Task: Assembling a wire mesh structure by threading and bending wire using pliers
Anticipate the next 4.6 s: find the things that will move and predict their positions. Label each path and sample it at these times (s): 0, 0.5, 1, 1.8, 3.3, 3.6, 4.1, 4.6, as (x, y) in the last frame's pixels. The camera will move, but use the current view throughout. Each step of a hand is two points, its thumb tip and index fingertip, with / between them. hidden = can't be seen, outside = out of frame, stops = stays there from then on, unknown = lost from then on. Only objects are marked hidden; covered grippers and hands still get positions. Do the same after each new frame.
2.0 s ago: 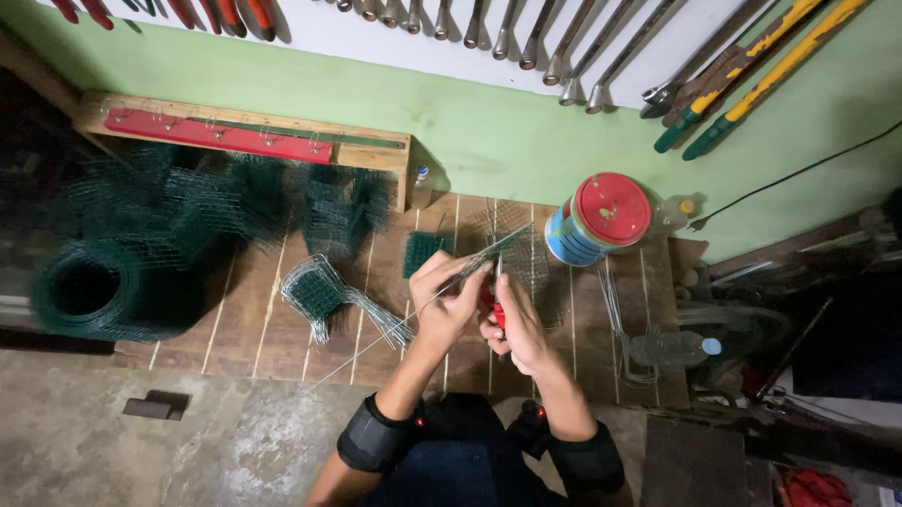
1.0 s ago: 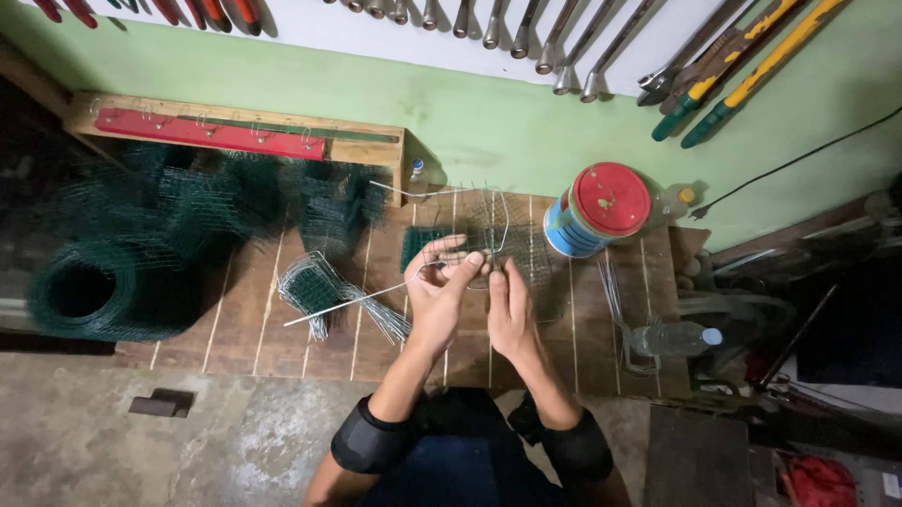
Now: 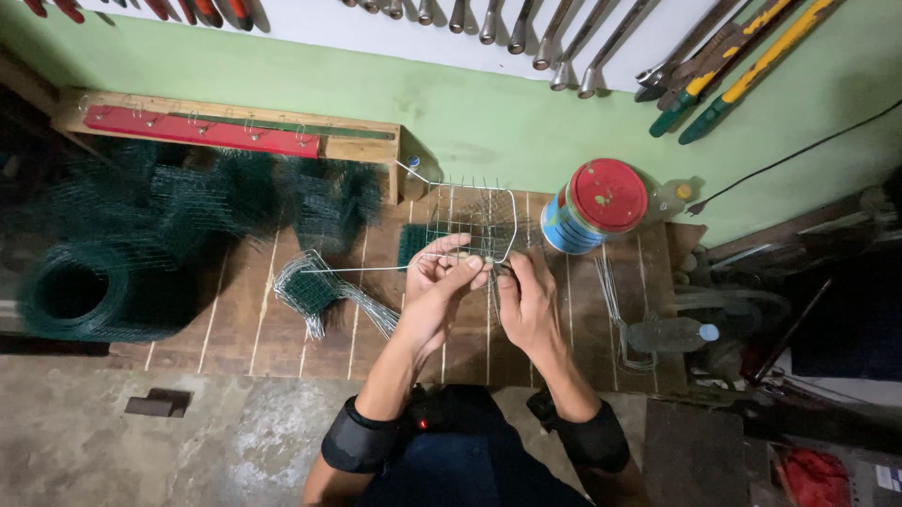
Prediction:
bent wire frame with green mesh: (472, 224) (479, 223) (480, 223) (525, 218) (545, 239) (549, 241) (566, 212) (576, 215)
red-handled pliers: (503, 276) (507, 277) (505, 276) (557, 254) (605, 247) (612, 247) (610, 258) (570, 268)
left hand: (474, 261)/(469, 237) (478, 263)/(475, 241) (480, 263)/(476, 240) (472, 277)/(480, 255) (532, 266)/(528, 234) (521, 275)/(538, 244) (531, 258)/(550, 195) (541, 259)/(555, 195)
right hand: (503, 271)/(504, 255) (505, 269)/(512, 253) (500, 267)/(508, 258) (552, 233)/(545, 245) (586, 236)/(580, 246) (595, 233)/(588, 242) (596, 240)/(592, 234) (549, 260)/(546, 252)

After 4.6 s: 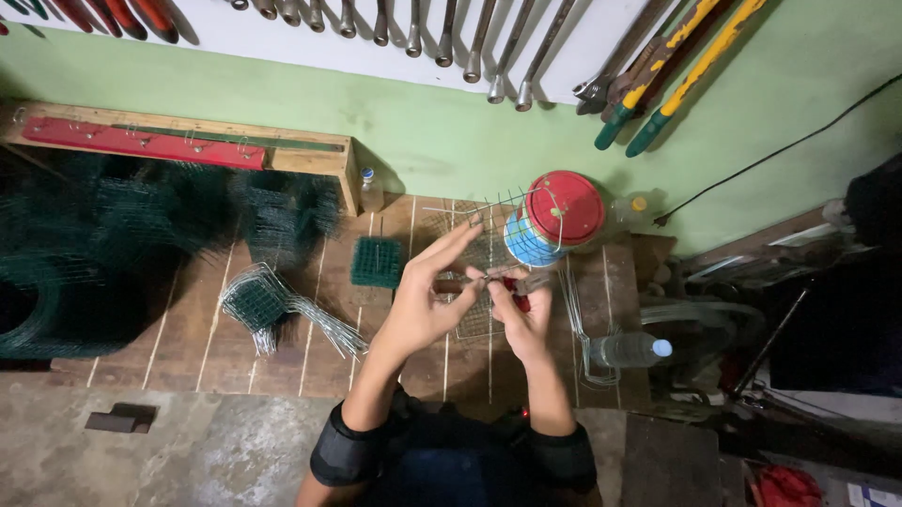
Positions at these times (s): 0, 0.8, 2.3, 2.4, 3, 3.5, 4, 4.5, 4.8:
bent wire frame with green mesh: (514, 239) (528, 247) (512, 229) (507, 226) (503, 223) (502, 231) (507, 231) (493, 244) (497, 246)
red-handled pliers: (516, 293) (530, 300) (514, 284) (507, 292) (494, 285) (495, 291) (507, 284) (492, 288) (487, 306)
left hand: (473, 286)/(482, 222) (487, 301)/(491, 241) (477, 289)/(477, 225) (475, 286)/(471, 224) (473, 282)/(463, 226) (474, 291)/(457, 231) (474, 290)/(458, 230) (473, 279)/(469, 254) (469, 290)/(479, 261)
right hand: (495, 284)/(492, 277) (502, 287)/(506, 285) (507, 278)/(497, 271) (524, 278)/(499, 268) (492, 282)/(482, 274) (496, 289)/(486, 273) (491, 277)/(502, 260) (494, 289)/(489, 274) (493, 286)/(479, 293)

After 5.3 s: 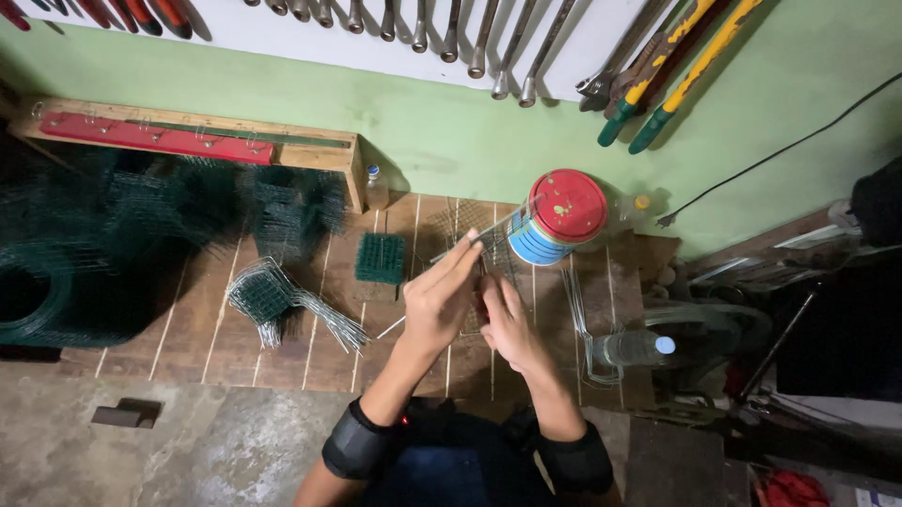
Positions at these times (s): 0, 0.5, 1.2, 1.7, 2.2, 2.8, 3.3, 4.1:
bent wire frame with green mesh: (500, 237) (500, 229) (543, 200) (535, 181) (496, 184) (485, 147) (489, 152) (504, 147)
red-handled pliers: (485, 297) (491, 281) (520, 257) (508, 245) (478, 236) (473, 224) (477, 222) (525, 239)
left hand: (467, 276)/(475, 244) (472, 269)/(472, 235) (509, 235)/(512, 196) (484, 217)/(482, 173) (439, 223)/(452, 185) (436, 211)/(424, 144) (439, 206)/(430, 144) (443, 213)/(445, 134)
right hand: (489, 282)/(475, 281) (493, 284)/(493, 273) (507, 283)/(522, 251) (508, 250)/(513, 235) (478, 237)/(477, 224) (468, 225)/(469, 216) (471, 223)/(475, 216) (508, 227)/(510, 221)

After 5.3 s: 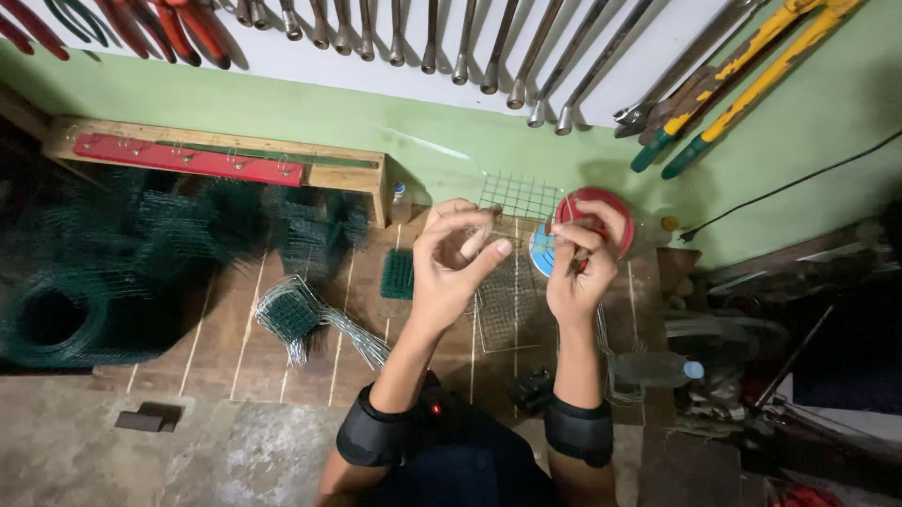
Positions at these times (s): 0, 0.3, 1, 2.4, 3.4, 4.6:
bent wire frame with green mesh: (519, 206) (510, 198) (490, 210) (512, 214) (487, 211) (460, 245)
red-handled pliers: (578, 258) (557, 283) (546, 278) (572, 280) (527, 277) (469, 291)
left hand: (504, 250)/(490, 222) (487, 250)/(473, 248) (488, 257)/(478, 221) (517, 260)/(506, 224) (503, 249)/(486, 224) (460, 258)/(452, 244)
right hand: (564, 232)/(560, 226) (526, 263)/(540, 247) (521, 260)/(536, 256) (538, 262)/(567, 244) (556, 262)/(529, 244) (484, 268)/(467, 291)

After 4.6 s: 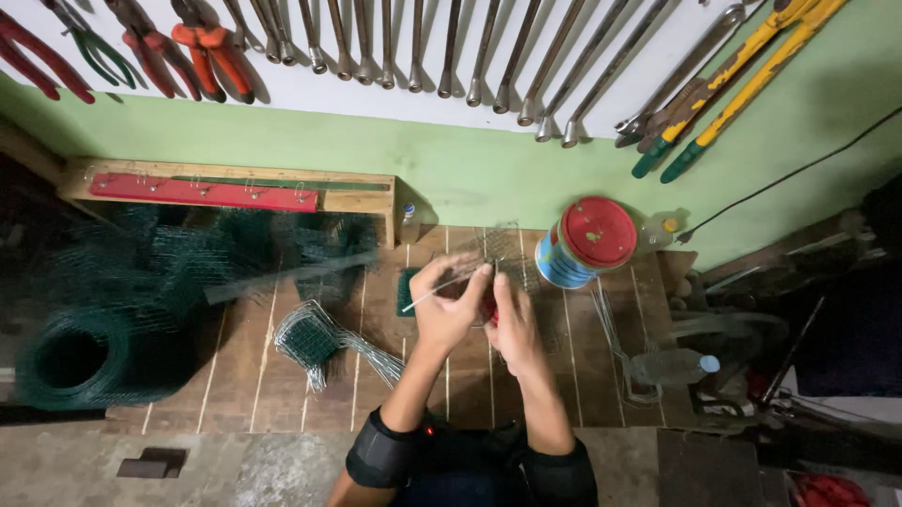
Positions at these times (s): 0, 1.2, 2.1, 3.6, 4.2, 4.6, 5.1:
bent wire frame with green mesh: (482, 256) (475, 238) (483, 262) (532, 244) (566, 237) (566, 240) (560, 242)
red-handled pliers: (492, 300) (517, 282) (516, 287) (568, 290) (604, 288) (610, 291) (602, 289)
left hand: (485, 269)/(476, 256) (493, 274)/(481, 247) (499, 285)/(491, 270) (543, 284)/(533, 246) (567, 280)/(556, 244) (544, 286)/(534, 268) (539, 275)/(518, 276)
right hand: (505, 277)/(489, 300) (510, 271)/(514, 269) (514, 284)/(505, 280) (554, 280)/(564, 273) (588, 267)/(583, 283) (592, 270)/(591, 287) (585, 272)/(582, 284)

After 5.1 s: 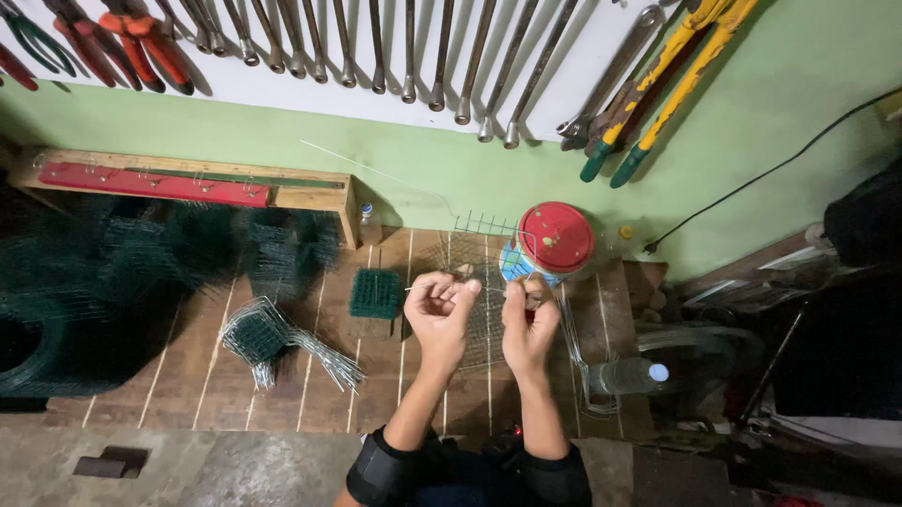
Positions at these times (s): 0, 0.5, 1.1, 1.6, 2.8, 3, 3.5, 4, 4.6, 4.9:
bent wire frame with green mesh: (492, 253) (484, 253) (463, 254) (448, 222) (426, 237) (426, 240) (421, 235) (431, 243) (435, 261) (436, 267)
red-handled pliers: (531, 304) (523, 304) (515, 295) (459, 277) (449, 283) (449, 281) (443, 283) (436, 289) (465, 275) (465, 277)
left hand: (473, 288)/(450, 288) (466, 287)/(444, 284) (442, 291)/(449, 268) (431, 260)/(435, 238) (406, 281)/(416, 254) (404, 280)/(415, 256) (409, 281)/(413, 255) (402, 273)/(407, 251) (400, 295)/(418, 268) (404, 300)/(418, 275)
right hand: (514, 285)/(511, 298) (507, 281)/(510, 301) (494, 273)/(497, 289) (459, 275)/(449, 279) (428, 279)/(448, 261) (426, 280)/(443, 259) (426, 275)/(445, 268) (433, 284)/(427, 286) (428, 301)/(447, 270) (429, 307)/(447, 277)

